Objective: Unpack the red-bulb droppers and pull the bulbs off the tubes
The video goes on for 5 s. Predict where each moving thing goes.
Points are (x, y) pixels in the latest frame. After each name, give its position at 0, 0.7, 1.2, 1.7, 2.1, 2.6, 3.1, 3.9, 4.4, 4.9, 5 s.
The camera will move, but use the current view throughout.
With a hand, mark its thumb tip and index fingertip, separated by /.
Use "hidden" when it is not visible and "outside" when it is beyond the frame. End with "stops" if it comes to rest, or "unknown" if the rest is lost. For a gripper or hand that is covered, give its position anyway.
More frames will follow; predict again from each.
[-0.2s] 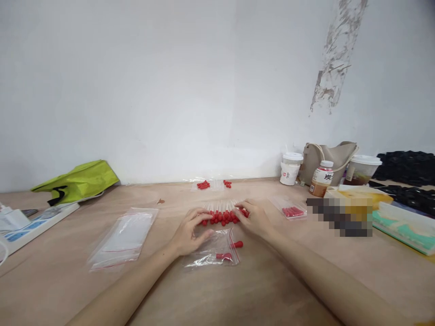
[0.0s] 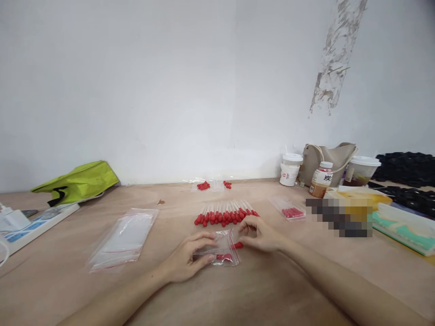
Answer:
clear zip bag: (217, 250) (216, 250) (215, 250) (217, 251) (216, 251) (215, 248) (212, 249) (203, 262) (130, 231) (125, 238) (125, 238)
red-bulb dropper: (230, 246) (263, 200) (252, 212) (253, 213) (253, 213) (253, 213) hidden hidden hidden hidden hidden
red-bulb dropper: (217, 257) (217, 257) (217, 257) (217, 257) (215, 255) (221, 246) (243, 201) (250, 212) hidden hidden hidden
clear zip bag: (290, 209) (290, 209) (290, 209) (290, 209) (290, 209) (290, 209) (290, 209) (290, 209) (278, 213) (262, 219) (258, 221)
left hand: (213, 254)/(220, 243) (209, 260)/(217, 245) (210, 260)/(218, 246) (209, 259)/(220, 252) (210, 255)/(217, 244) (208, 255)/(215, 241) (211, 266)/(222, 246) (198, 247)/(194, 241) (132, 222)/(133, 218) (180, 223)/(178, 224) (205, 232)/(203, 234)
right hand: (242, 236)/(240, 232) (271, 204)/(271, 206) (255, 209)/(256, 213) (236, 250)/(235, 252) (227, 262)/(227, 260) (232, 248)/(228, 245) (249, 203)/(248, 201) (270, 195)/(270, 196) unknown

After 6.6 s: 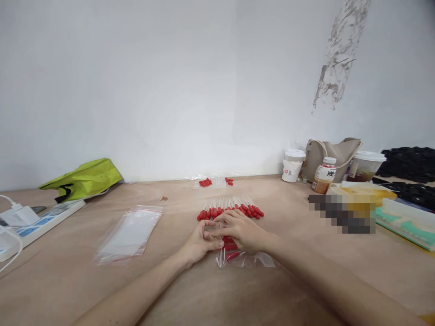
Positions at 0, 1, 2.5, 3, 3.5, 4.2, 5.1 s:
clear zip bag: (242, 254) (240, 259) (245, 264) (245, 264) (245, 270) (242, 272) (233, 244)
bunch of red-bulb droppers: (237, 254) (233, 254) (235, 257) (234, 257) (235, 258) (232, 260) (226, 244)
left hand: (226, 244)/(215, 226) (220, 239)/(220, 237) (221, 240)/(218, 244) (221, 239)/(219, 242) (222, 238)/(219, 245) (222, 239)/(210, 247) (214, 240)/(214, 239)
right hand: (228, 236)/(210, 236) (221, 233)/(222, 238) (220, 243)/(222, 238) (219, 241)/(221, 239) (220, 238)/(220, 239) (219, 238)/(220, 240) (243, 248)/(243, 240)

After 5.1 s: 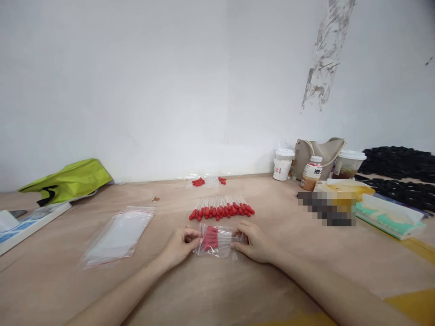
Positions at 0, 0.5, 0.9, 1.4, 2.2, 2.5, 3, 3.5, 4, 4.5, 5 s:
bunch of red-bulb droppers: (217, 243) (218, 244) (219, 243) (219, 241) (218, 242) (215, 241) (198, 232) (165, 226) (174, 207) (188, 212) (187, 214)
left hand: (206, 239)/(206, 239) (204, 245)/(203, 244) (204, 246)/(205, 224) (206, 239)/(207, 237) (210, 249)/(210, 242) (210, 249)/(211, 242) (194, 234)/(195, 231) (162, 223)/(160, 220) (178, 208)/(174, 207) (190, 213)/(188, 210) (187, 225)/(184, 215)

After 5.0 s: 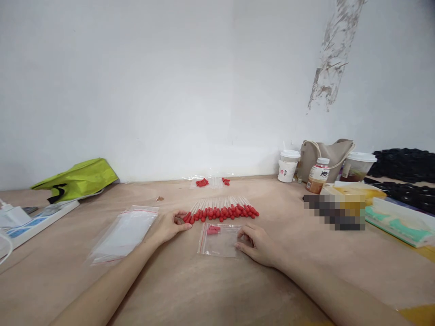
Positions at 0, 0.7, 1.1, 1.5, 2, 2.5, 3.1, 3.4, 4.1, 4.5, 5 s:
pair of red-bulb droppers: (220, 230) (221, 232) (220, 233) (219, 234) (215, 241) (194, 241) (169, 195) (190, 203) (187, 214) stops
left hand: (191, 224)/(187, 214) (192, 224)/(189, 213) (202, 236)/(203, 238) (209, 236)/(213, 234) (211, 244)/(208, 238) (189, 248)/(192, 241) (166, 198)/(164, 195) (188, 208)/(193, 207) (196, 226)/(195, 211) (193, 226)/(185, 207) (185, 228)/(186, 215)
right hand: (239, 245)/(241, 241) (241, 245)/(242, 241) (240, 245)/(239, 234) (238, 248)/(230, 234) (236, 250)/(227, 235) (238, 250)/(230, 236) stops

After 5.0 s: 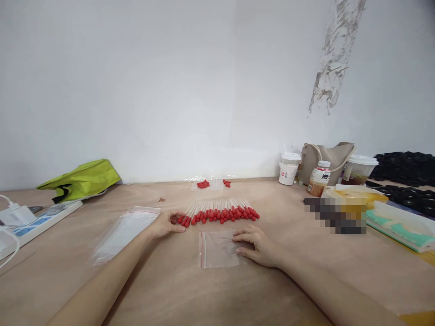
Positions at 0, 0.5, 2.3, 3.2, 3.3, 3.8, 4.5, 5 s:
clear zip bag: (220, 249) (221, 253) (135, 229) (127, 234) stops
red dropper bulb: hidden hidden (183, 223) (184, 222) (185, 223) (189, 224) (213, 240) (215, 247)
clear dropper tube: hidden hidden (189, 211) (189, 212) (190, 212) (194, 211) (225, 240) (226, 246)
left hand: (186, 230)/(187, 217) (190, 229)/(185, 215) (139, 211)/(148, 205) (196, 220)/(187, 221) (199, 220)/(189, 222) (189, 215)/(187, 221) (216, 246)/(218, 237) (212, 246)/(210, 252)
right hand: (238, 253)/(231, 241) (239, 253)/(231, 242) (234, 263)/(228, 247) (230, 242)/(226, 239) (232, 239)/(228, 239) (237, 231)/(233, 224) (226, 241)/(226, 244) (227, 247)/(230, 252)

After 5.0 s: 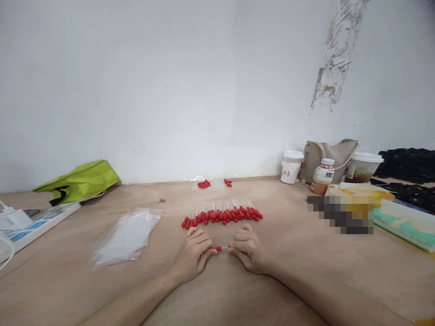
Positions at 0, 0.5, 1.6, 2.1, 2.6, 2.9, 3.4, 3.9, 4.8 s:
red dropper bulb: (217, 249) (193, 229) (194, 235) stops
clear dropper tube: (229, 248) (236, 227) (233, 238) stops
red dropper bulb: (185, 223) (185, 223) (185, 223) (184, 223) (182, 209) (213, 237) (217, 247) (218, 253) (181, 225)
clear dropper tube: (191, 212) (191, 212) (191, 212) (190, 212) (189, 194) (233, 232) (230, 246) (231, 251) (240, 233)
left hand: (215, 249)/(213, 255) (191, 233)/(198, 224) (192, 230)/(192, 228) (185, 217)/(181, 223) (182, 212)/(178, 218) (209, 240)/(210, 242) (217, 249)/(221, 244) (214, 251)/(214, 257) (180, 227)/(180, 223)
right hand: (231, 249)/(233, 254) (242, 229)/(236, 228) (230, 253)/(231, 234) (243, 241)/(236, 233) (240, 243)/(236, 235) (240, 236)/(238, 219) (232, 246)/(229, 247) (234, 251)/(234, 253) (245, 231)/(242, 235)

